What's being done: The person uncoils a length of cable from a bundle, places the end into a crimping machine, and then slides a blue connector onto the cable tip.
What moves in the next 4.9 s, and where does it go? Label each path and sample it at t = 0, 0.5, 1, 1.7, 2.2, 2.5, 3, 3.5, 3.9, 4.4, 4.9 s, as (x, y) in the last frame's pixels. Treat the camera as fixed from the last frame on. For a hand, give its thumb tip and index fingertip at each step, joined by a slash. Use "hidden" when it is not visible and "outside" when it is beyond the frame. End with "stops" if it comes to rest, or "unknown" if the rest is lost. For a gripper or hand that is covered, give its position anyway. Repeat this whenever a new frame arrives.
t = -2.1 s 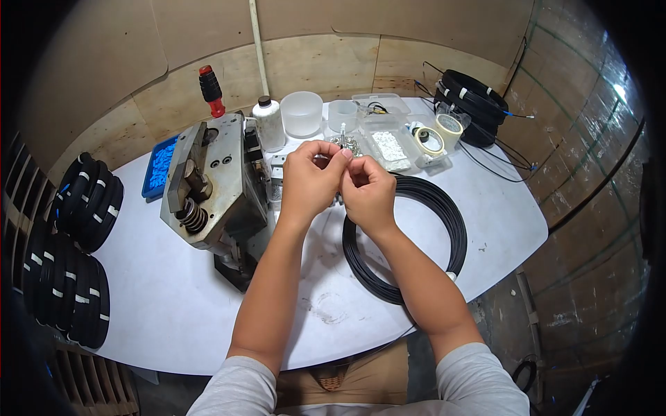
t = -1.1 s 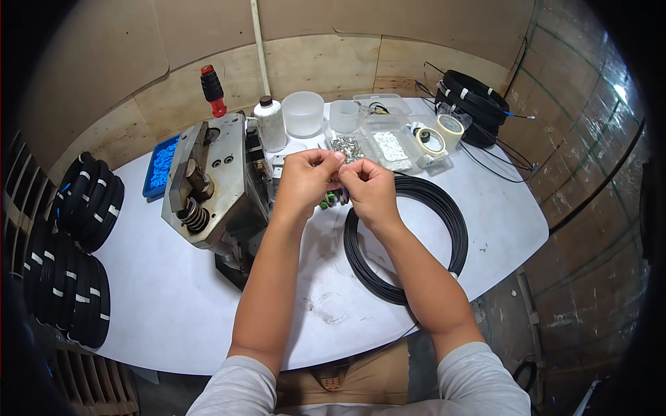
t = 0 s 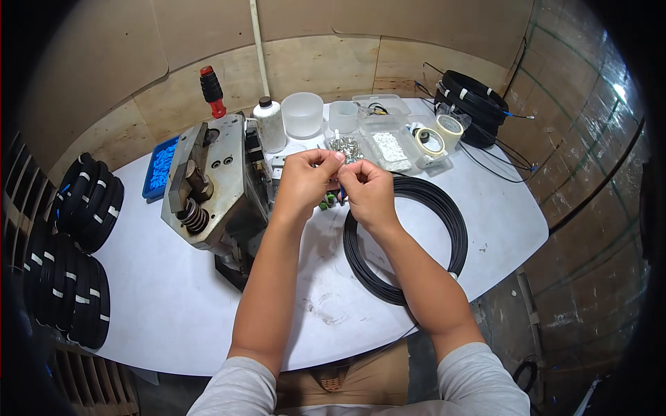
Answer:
right hand: (339, 168)/(337, 177) (339, 169)/(337, 176) (338, 169)/(336, 177) (343, 164)/(340, 170) (342, 166)/(343, 172) (341, 166)/(343, 173) (342, 166)/(338, 168) (332, 179)/(332, 178) (332, 185)/(335, 189) (333, 176)/(335, 179) (337, 176)/(342, 182)

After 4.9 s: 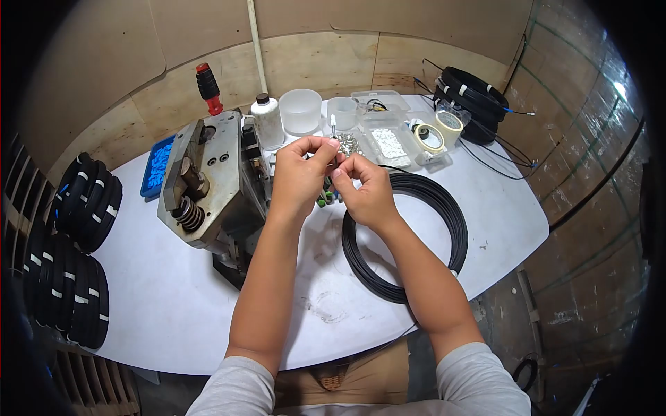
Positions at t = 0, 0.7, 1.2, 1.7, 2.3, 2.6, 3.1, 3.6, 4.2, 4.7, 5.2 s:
coil of black cable: (405, 237) (405, 238) (405, 238) (405, 238) (404, 238) (404, 238) (404, 238) (403, 239) (400, 244) (393, 246) (380, 246)
left hand: (335, 143)/(336, 146) (335, 142)/(338, 148) (335, 142)/(339, 147) (335, 142)/(339, 147) (334, 141)/(337, 147) (333, 141)/(337, 147) (336, 142)/(339, 147) (339, 144)/(342, 147) (283, 155)/(287, 159) (90, 161)/(102, 156) (146, 158)/(147, 158)
right hand: (335, 173)/(340, 179) (334, 174)/(340, 181) (335, 174)/(340, 180) (335, 173)/(339, 180) (333, 173)/(339, 179) (332, 168)/(333, 176) (337, 165)/(333, 175) (341, 163)/(340, 172) (344, 163)/(344, 174) (342, 166)/(343, 178) (334, 174)/(337, 183)

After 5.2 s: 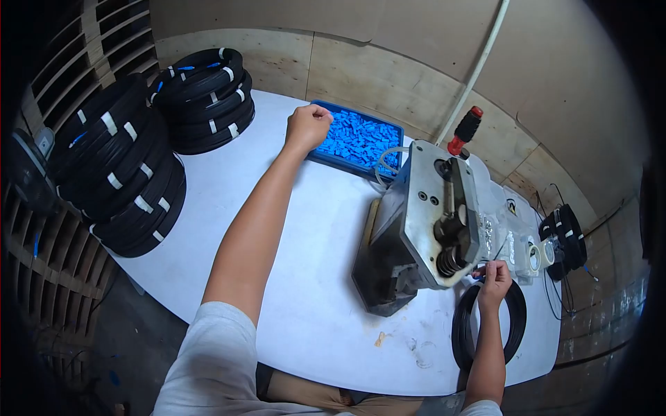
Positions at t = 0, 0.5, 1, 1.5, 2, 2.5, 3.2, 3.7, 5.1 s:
coil of black cable: (489, 329) (486, 324) (487, 326) (488, 329) (487, 324) (492, 322) (496, 334) (497, 336) (504, 339)
small blue connector: hidden hidden hidden hidden hidden (330, 118) (553, 158) (547, 256) (515, 252)
left hand: (330, 118)/(328, 118) (320, 134)/(321, 131) (319, 134)/(320, 132) (325, 131)/(323, 132) (322, 130)/(323, 131) (343, 116)/(339, 115) (556, 174)/(551, 138) (548, 265)/(549, 243) (516, 256)/(516, 243)
right hand: (491, 261)/(486, 268) (498, 261)/(494, 270) (498, 268)/(495, 275) (500, 273)/(496, 281) (498, 267)/(495, 276) (490, 261)/(487, 267) (490, 262)/(485, 266) (498, 270)/(492, 273) (503, 278)/(497, 282)

